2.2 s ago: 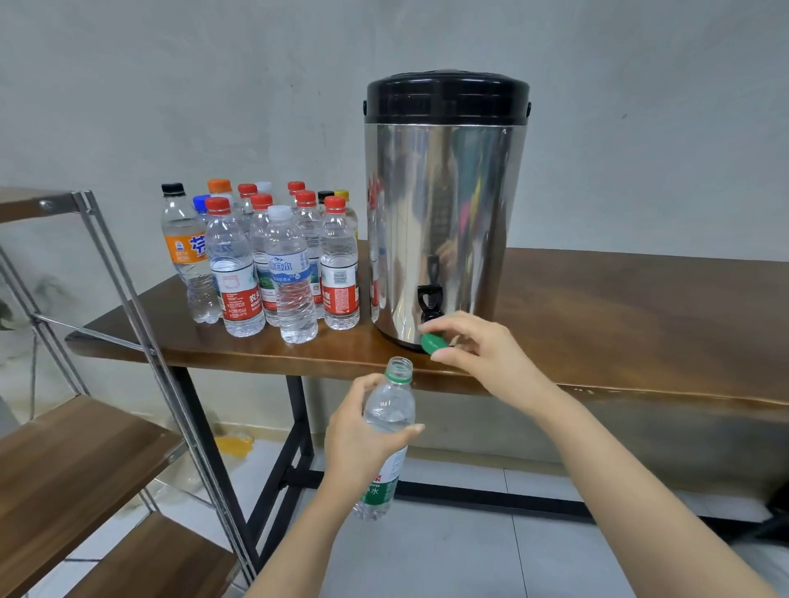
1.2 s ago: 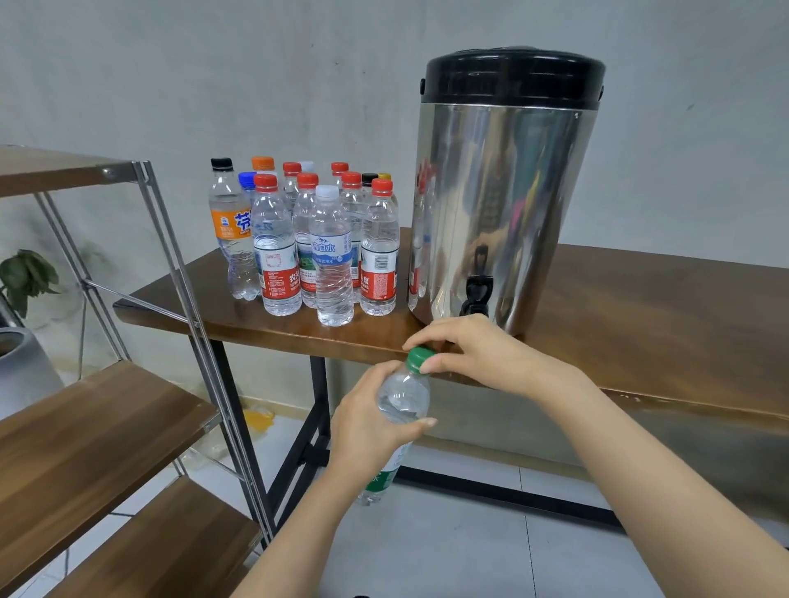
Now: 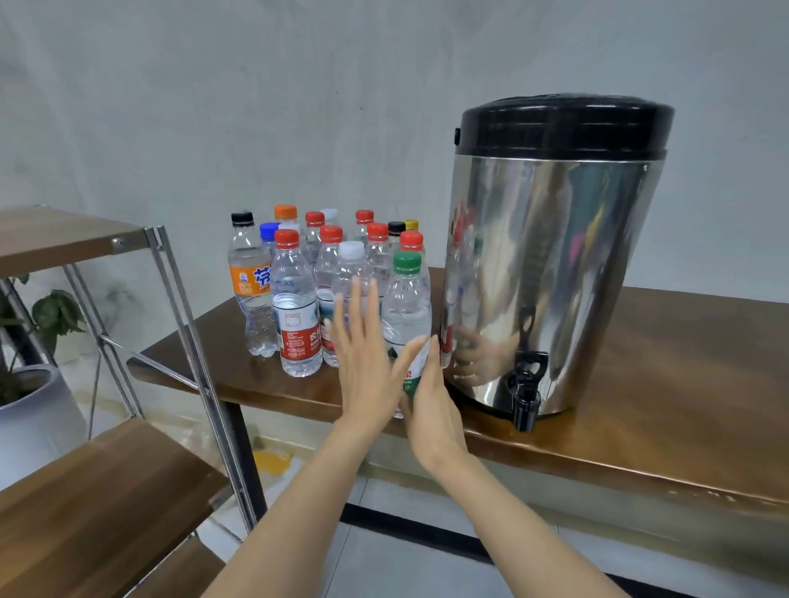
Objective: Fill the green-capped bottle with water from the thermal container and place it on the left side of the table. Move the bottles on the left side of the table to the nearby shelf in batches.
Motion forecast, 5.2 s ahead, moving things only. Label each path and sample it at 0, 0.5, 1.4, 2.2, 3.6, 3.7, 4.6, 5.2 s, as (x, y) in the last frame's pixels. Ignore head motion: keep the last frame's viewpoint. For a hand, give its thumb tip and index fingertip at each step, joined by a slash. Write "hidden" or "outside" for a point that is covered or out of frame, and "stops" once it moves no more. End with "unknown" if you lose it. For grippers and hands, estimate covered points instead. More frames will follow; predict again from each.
green-label water bottle: (406, 333) (402, 317) (412, 316) stops
green bottle cap: (407, 261) (402, 249) stops
red-capped water bottle: (295, 306) (295, 306) (295, 306) (298, 308) outside outside outside outside
white-capped blue-label water bottle: (351, 281) (351, 281) (351, 281) (351, 298) outside outside outside outside
left hand: (421, 328)/(365, 278) (383, 348)/(328, 322) (322, 327)/(306, 299) (316, 290)/(293, 229) outside outside outside outside
right hand: (399, 387)/(437, 329) (387, 367)/(433, 328) (364, 326)/(380, 278) (324, 286)/(339, 229) outside outside outside outside

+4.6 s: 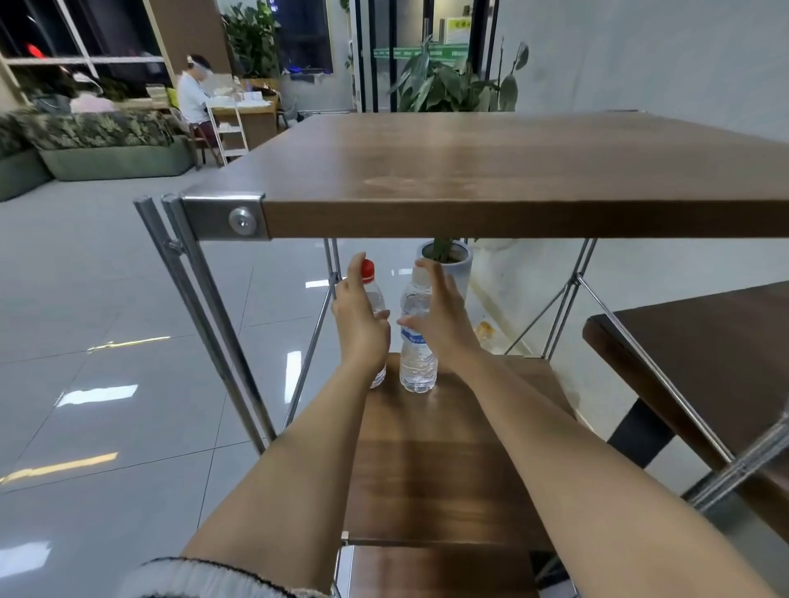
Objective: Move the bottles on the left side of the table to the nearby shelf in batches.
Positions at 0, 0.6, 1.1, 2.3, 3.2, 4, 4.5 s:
black-capped orange-label bottle: outside outside outside outside (643, 495) (478, 344) (481, 324)
red-capped water bottle: outside outside outside outside outside (534, 351) (527, 333)
left hand: (377, 316)/(362, 257) (389, 324)/(361, 255) (519, 433)/(560, 362) outside (698, 517)/(770, 340) (509, 334)/(486, 259) (501, 315)/(486, 249)
right hand: (398, 318)/(416, 264) (414, 322)/(425, 259) (622, 435)/(639, 368) outside outside (513, 336)/(545, 274) (512, 317)/(537, 262)

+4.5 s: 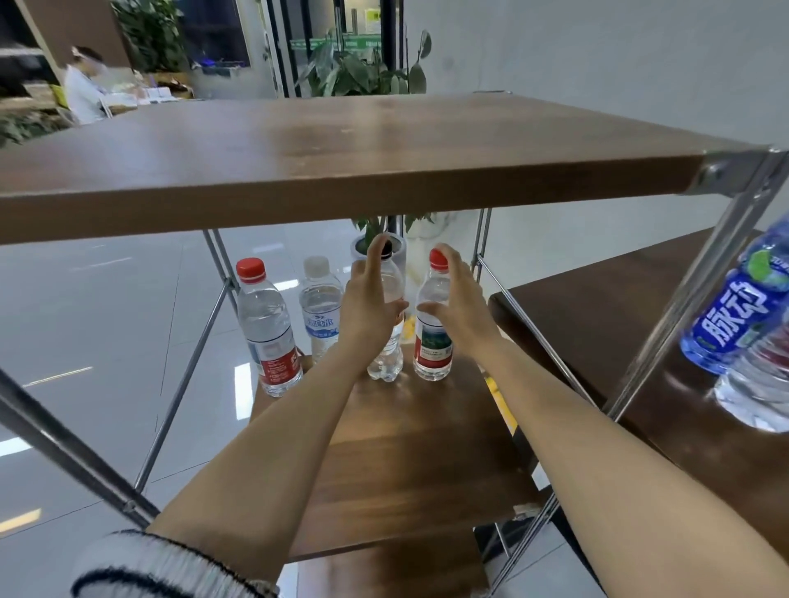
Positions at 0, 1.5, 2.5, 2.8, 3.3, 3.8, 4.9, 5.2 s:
blue drink bottle: (740, 306) (740, 306) (768, 294) (788, 306) (763, 462) (347, 425) (274, 361) (268, 373)
white-capped blue-label water bottle: (764, 376) (764, 376) outside outside outside (424, 451) (330, 361) (329, 358)
left hand: (406, 303)/(382, 238) outside outside outside outside (354, 418)/(331, 337) (280, 367)/(257, 301) (308, 388)/(279, 325)
right hand: (416, 304)/(434, 247) outside outside outside outside (382, 456)/(412, 360) (295, 365)/(309, 286) (324, 377)/(346, 301)

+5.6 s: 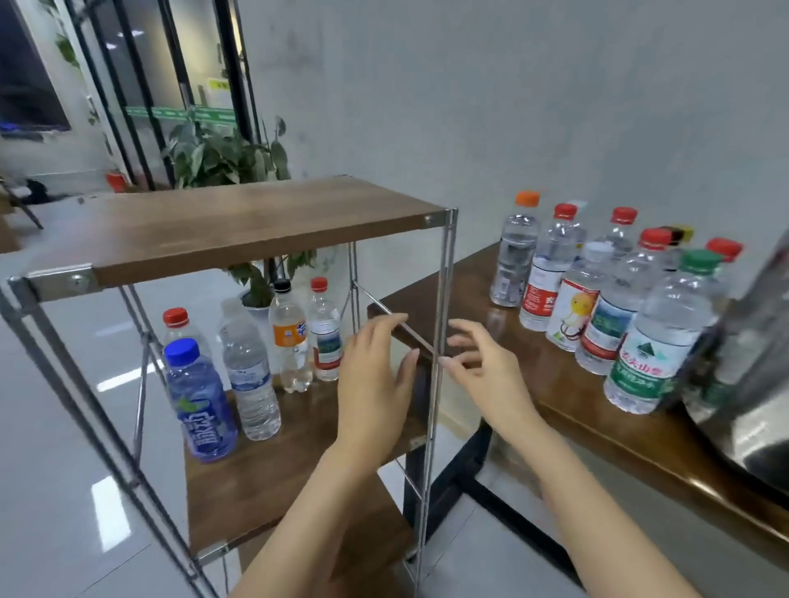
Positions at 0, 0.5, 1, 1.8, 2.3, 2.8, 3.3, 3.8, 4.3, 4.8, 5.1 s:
green-label water bottle: (658, 338) (658, 338) (658, 338) (662, 336) (589, 355) (389, 401) (350, 364) (340, 351) stops
green bottle cap: (699, 261) (699, 261) (699, 261) (695, 266) (617, 283) (393, 330) (348, 312) (336, 305) stops
red-capped water bottle: (619, 305) (619, 305) (619, 305) (612, 312) (510, 339) (338, 401) (314, 364) (307, 354) (302, 350) stops
left hand: (413, 352)/(406, 316) (616, 301)/(624, 248) (635, 295)/(676, 224) (637, 317)/(644, 245) (534, 341)/(544, 257) (359, 393)/(340, 319) (333, 352)/(306, 301) (318, 348)/(300, 301) (325, 347)/(303, 299) (464, 356)/(466, 320) (573, 308)/(578, 271)
right hand: (440, 360)/(446, 322) (657, 311)/(693, 259) (644, 299)/(715, 237) (635, 319)/(706, 249) (559, 345)/(621, 264) (363, 398)/(392, 310) (326, 357)/(346, 303) (323, 350)/(332, 297) (337, 339)/(343, 287) (476, 329)/(482, 281) (602, 288)/(622, 246)

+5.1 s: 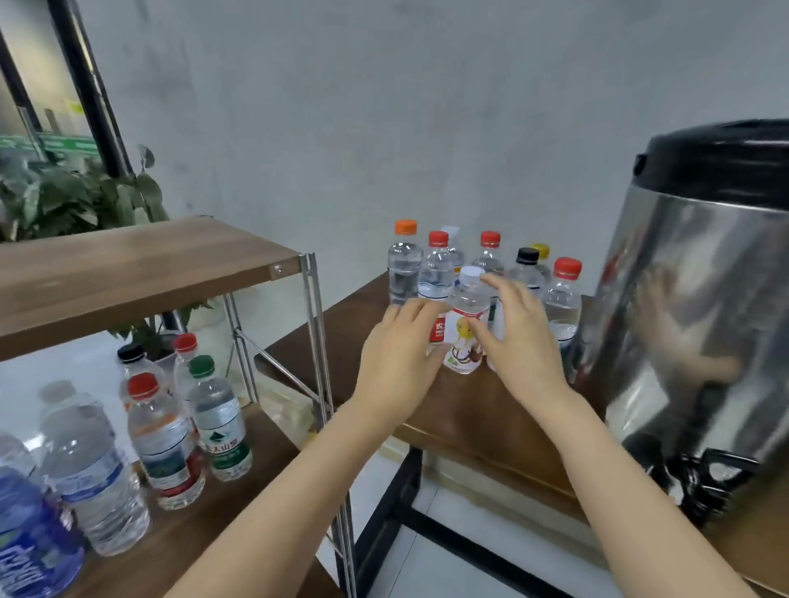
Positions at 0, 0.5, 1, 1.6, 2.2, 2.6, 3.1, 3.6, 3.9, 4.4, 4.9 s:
red-capped water bottle: (435, 286) (435, 286) (435, 297) (431, 312) (321, 413) (149, 523) (49, 562) (32, 564) (18, 562) (12, 558) (8, 571)
white-capped cartoon-label bottle: (466, 321) (466, 321) (460, 327) (461, 341) (383, 397) (223, 486) (125, 538) (120, 539) (118, 533) (98, 532) (99, 529)
left hand: (444, 342)/(444, 304) (443, 292)/(438, 229) (448, 299)/(440, 239) (443, 316)/(435, 258) (340, 415)/(302, 332) (178, 505)/(103, 439) (70, 545)/outside (84, 578)/outside (67, 580)/outside (66, 572)/outside outside/(98, 539)
right hand: (469, 317)/(480, 274) (455, 301)/(464, 251) (445, 315)/(467, 267) (448, 331)/(474, 279) (361, 404)/(381, 326) (192, 497)/(196, 411) (104, 560)/(70, 485) (103, 579)/(112, 468) (106, 566)/(109, 461) (94, 563)/(85, 465) (160, 560)/(157, 483)

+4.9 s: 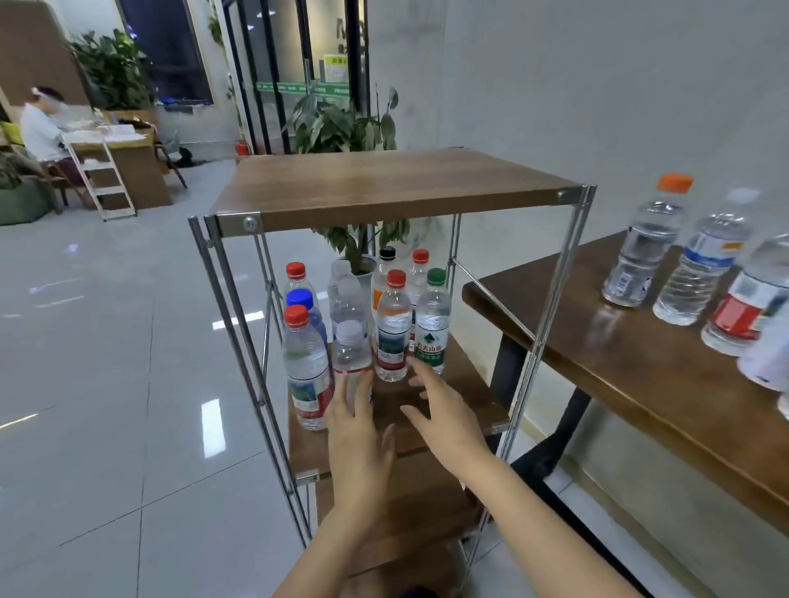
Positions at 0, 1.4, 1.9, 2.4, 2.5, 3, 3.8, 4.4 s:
orange-capped clear bottle: (645, 243) (655, 243) (674, 247) (644, 293) (617, 314) (447, 371) (418, 349) (417, 344)
white-capped bottle with blue and yellow label: (704, 259) (757, 240) (764, 240) (754, 279) (729, 297) (500, 368) (457, 339) (455, 339)
left hand: (394, 433)/(368, 371) (658, 237)/(677, 176) (679, 255)/(703, 197) (667, 306)/(657, 221) (643, 327)/(628, 234) (465, 375)/(450, 304) (429, 350)/(405, 289) (428, 347)/(402, 286)
right hand: (401, 402)/(408, 349) (691, 244)/(720, 185) (689, 266)/(721, 207) (659, 308)/(716, 233) (638, 319)/(691, 238) (472, 366)/(488, 299) (438, 337)/(445, 289) (438, 341)/(443, 289)

